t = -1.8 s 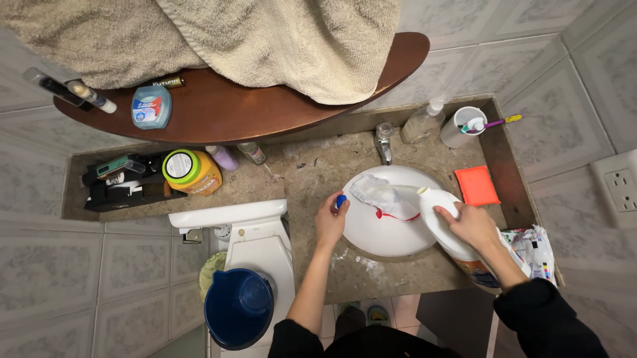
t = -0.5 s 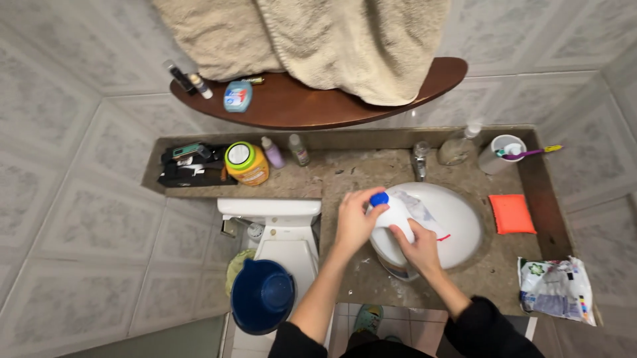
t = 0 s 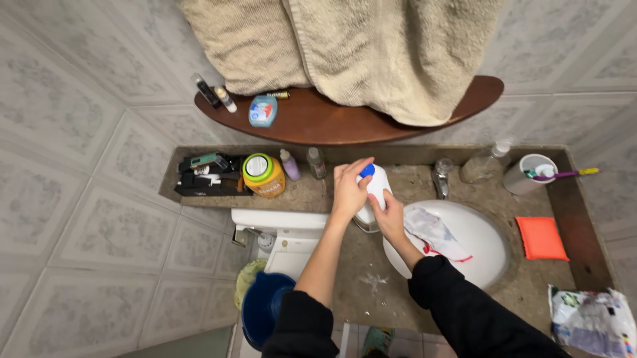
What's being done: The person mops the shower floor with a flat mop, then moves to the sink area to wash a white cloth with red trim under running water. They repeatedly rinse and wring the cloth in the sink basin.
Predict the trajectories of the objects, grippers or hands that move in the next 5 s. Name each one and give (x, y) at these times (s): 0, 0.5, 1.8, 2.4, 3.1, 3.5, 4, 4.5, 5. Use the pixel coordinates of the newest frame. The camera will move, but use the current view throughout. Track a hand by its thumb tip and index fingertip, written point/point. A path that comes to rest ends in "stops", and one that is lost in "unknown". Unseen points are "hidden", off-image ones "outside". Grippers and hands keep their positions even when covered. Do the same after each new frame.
printed detergent powder bag: (592, 320) (592, 320) (580, 312) (574, 298) (488, 255) (447, 222) (448, 225) (426, 215) (450, 217)
left hand: (371, 178)/(373, 159) (365, 177)/(366, 158) (371, 171)/(372, 160) (481, 281)/(468, 248) (474, 265)/(455, 248) (403, 254)/(394, 246) (394, 251)/(387, 245) stops
right hand: (370, 195)/(378, 205) (358, 196)/(365, 196) (592, 328)/(627, 334) (595, 308)/(603, 301) (490, 275)/(505, 266) (469, 236)/(467, 225) (467, 234)/(463, 225) (448, 223)/(442, 214) (475, 226)/(467, 220)

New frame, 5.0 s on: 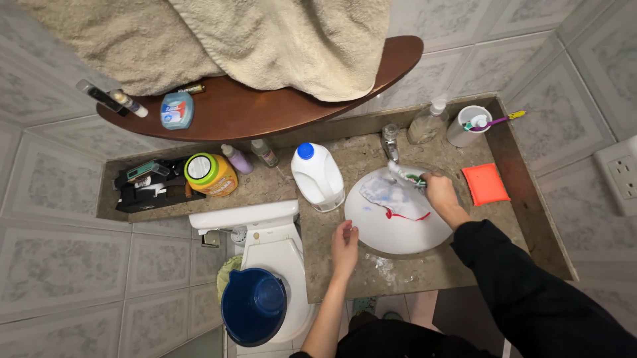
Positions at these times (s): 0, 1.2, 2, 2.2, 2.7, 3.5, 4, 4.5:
printed detergent powder bag: (407, 178) (474, 225) (508, 224) (531, 221) (540, 232) stops
left hand: (356, 228)/(350, 222) (452, 230)/(442, 207) (406, 226)/(399, 214) (381, 224)/(377, 216) (369, 216)/(368, 210) (369, 178)/(387, 194) (383, 187)/(383, 185) (381, 197)/(378, 204)
right hand: (429, 183)/(421, 178) (481, 228)/(484, 232) (531, 235)/(537, 225) (515, 227)/(537, 206) (407, 214)/(422, 203) (430, 218)/(428, 207) (402, 199)/(406, 190) (400, 188)/(408, 185)

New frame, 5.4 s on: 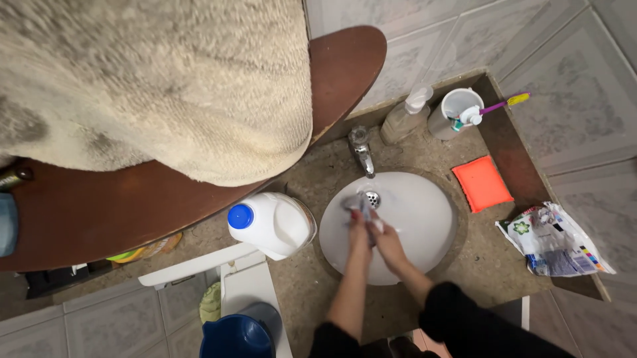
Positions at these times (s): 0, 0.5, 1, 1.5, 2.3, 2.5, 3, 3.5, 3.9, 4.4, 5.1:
white cloth with red trim: (362, 211) (363, 209) (361, 216) (369, 221) (378, 230) (377, 217) (386, 235) (390, 216) (376, 207) (368, 205) (365, 210)
left hand: (362, 213)/(364, 215) (360, 206)/(367, 206) (359, 209)/(360, 211) (364, 207)/(370, 210) (370, 209)/(372, 209) (362, 201)/(363, 199) (384, 228)/(375, 222) (374, 218)/(367, 219) (382, 219)/(377, 223) (371, 208)/(366, 212) (371, 206)/(368, 211)
right hand: (368, 220)/(365, 220) (373, 218)/(372, 217) (365, 221)/(368, 217) (361, 211)/(366, 205) (381, 200)/(380, 204) (393, 203)/(393, 202) (384, 234)/(382, 221) (399, 199)/(404, 203) (382, 207)/(387, 202) (352, 208)/(369, 210) (356, 204)/(370, 212)

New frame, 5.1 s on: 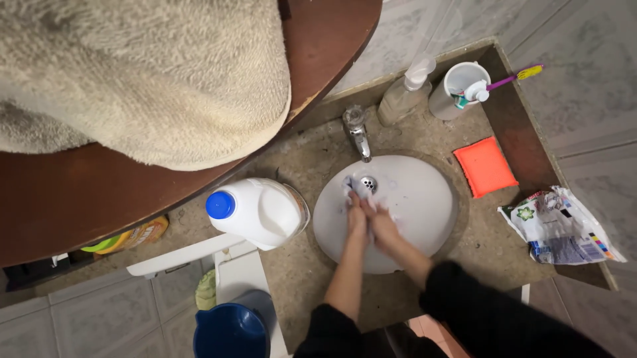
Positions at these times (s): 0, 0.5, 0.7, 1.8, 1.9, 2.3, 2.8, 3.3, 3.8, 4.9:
white cloth with red trim: (360, 197) (371, 204) (365, 202) (369, 208) (368, 208) (383, 206) (378, 201) (377, 205) (378, 213) (380, 204)
left hand: (366, 192)/(364, 198) (360, 178)/(363, 184) (327, 198)/(349, 194) (355, 199)/(349, 201) (356, 199)/(351, 201) (373, 205)/(367, 206) (373, 199)/(364, 202) (375, 190)/(352, 197) (360, 197)/(357, 197) (372, 202)/(365, 200)
right hand: (350, 190)/(366, 198) (371, 185)/(371, 192) (370, 190)/(369, 194) (363, 203)/(377, 209) (361, 207)/(374, 213) (382, 197)/(383, 199) (376, 189)/(378, 189) (374, 202)/(380, 199) (366, 221)/(373, 213) (379, 210)/(381, 211)

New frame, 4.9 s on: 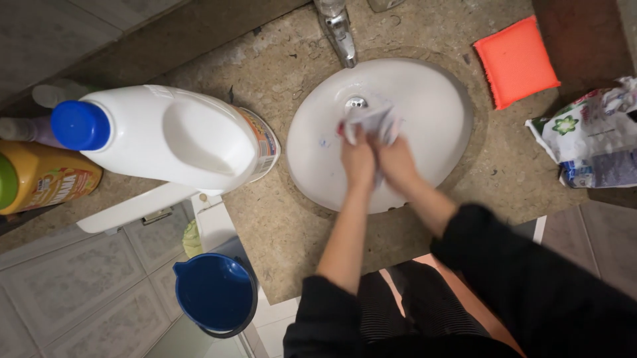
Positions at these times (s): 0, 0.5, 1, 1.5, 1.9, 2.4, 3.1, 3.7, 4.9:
white cloth with red trim: (370, 125) (373, 128) (374, 124) (370, 140) (359, 129) (353, 151) (359, 137) (347, 134) (354, 136)
left hand: (360, 122)/(351, 122) (359, 123)/(351, 123) (349, 122)/(344, 120) (343, 113)/(339, 117) (354, 130)/(343, 116) (291, 153)/(327, 134) (343, 124)/(338, 129) (347, 132)/(331, 126) (344, 116)/(343, 123)
right hand: (369, 134)/(372, 136) (364, 127)/(367, 129) (371, 126)/(375, 129) (368, 111)/(375, 113) (421, 107)/(386, 118) (358, 120)/(369, 118) (350, 133)/(366, 127) (357, 129)/(359, 127) (364, 107)/(369, 110)

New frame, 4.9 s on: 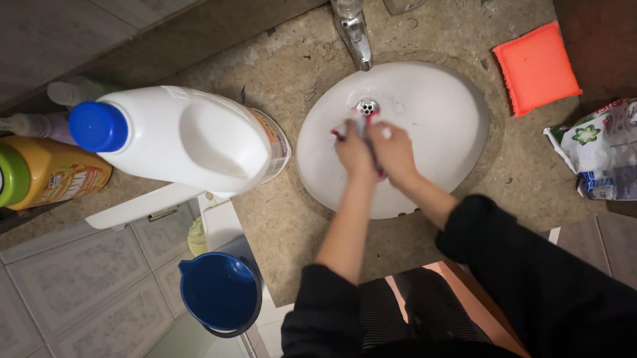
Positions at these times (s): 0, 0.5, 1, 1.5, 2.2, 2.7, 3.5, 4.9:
white cloth with red trim: (364, 137) (354, 146) (367, 129) (363, 132) (369, 133) (373, 130) (383, 121) (361, 105)
clear faucet knob: (346, 4) (346, 4) (346, 4) (346, 4) (346, 4) (346, 4) outside outside
left hand: (355, 117)/(354, 125) (348, 124)/(357, 128) (358, 106)/(362, 113) (320, 104)/(325, 113) (388, 130)/(360, 111) (363, 116)/(350, 114) (350, 99)/(347, 109) (347, 159)/(345, 144)
right hand: (376, 109)/(380, 112) (372, 111)/(376, 117) (373, 119)/(375, 122) (391, 127)/(401, 92) (369, 148)/(368, 122) (348, 26)/(355, 22) (341, 5)/outside (357, 131)/(342, 106)

